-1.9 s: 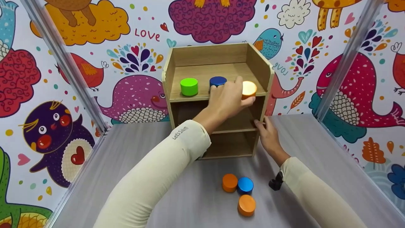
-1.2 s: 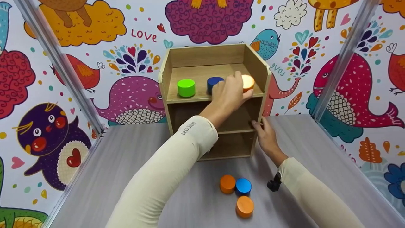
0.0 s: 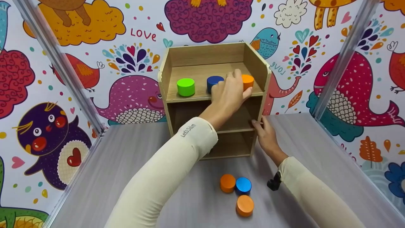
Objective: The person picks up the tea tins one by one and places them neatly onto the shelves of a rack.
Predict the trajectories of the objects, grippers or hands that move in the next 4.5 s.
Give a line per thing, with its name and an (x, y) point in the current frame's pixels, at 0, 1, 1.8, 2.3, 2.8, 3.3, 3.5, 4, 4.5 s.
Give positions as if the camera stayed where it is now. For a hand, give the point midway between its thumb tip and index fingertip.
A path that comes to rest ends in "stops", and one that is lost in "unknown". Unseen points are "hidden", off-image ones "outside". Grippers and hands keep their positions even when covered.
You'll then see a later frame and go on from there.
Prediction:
orange round tea tin: (228, 183) (228, 183) (229, 183) (228, 183) (224, 183) (218, 174) (215, 168) (207, 159) (201, 149)
left hand: (244, 85) (233, 152) (229, 186) (228, 187) (225, 187) (219, 177) (216, 172) (208, 163) (203, 153)

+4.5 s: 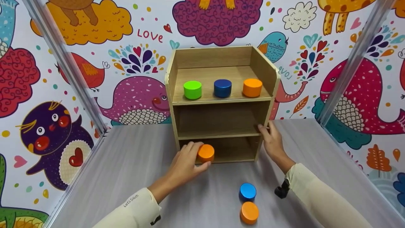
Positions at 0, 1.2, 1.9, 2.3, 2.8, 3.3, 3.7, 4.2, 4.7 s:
orange round tea tin: (206, 153) (194, 130) stops
left hand: (207, 157) (195, 133) (195, 134) (195, 133) (193, 132) (205, 146) (219, 164) (236, 188) (252, 212)

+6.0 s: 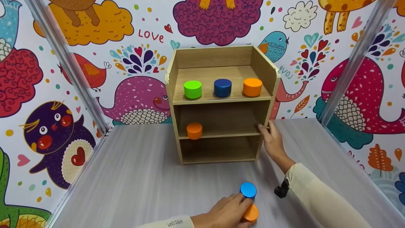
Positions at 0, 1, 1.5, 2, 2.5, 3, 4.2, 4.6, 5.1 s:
orange round tea tin: (250, 213) (245, 201) (244, 189) (240, 169) (234, 152) (226, 138) (223, 130) stops
left hand: (253, 217) (248, 205) (246, 193) (243, 172) (236, 155) (229, 140) (224, 131) (225, 131) (229, 132)

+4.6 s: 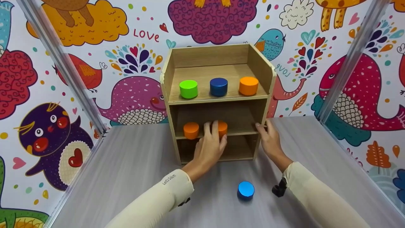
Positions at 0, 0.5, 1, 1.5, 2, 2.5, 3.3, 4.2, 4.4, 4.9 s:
blue round tea tin: (246, 191) (246, 191) (246, 191) (246, 191) (246, 191) (247, 191) (247, 191) (245, 162) (245, 156) (248, 143)
left hand: (222, 130) (226, 131) (234, 139) (243, 158) (249, 179) (251, 191) (249, 194) (246, 165) (247, 159) (250, 145)

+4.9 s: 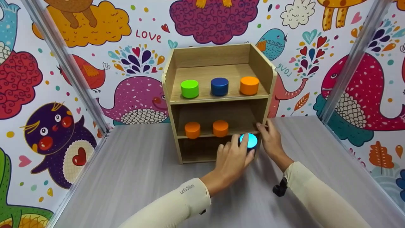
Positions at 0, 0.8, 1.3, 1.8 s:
blue round tea tin: (248, 142) (246, 129) stops
left hand: (251, 144) (249, 132) (248, 130) (246, 129)

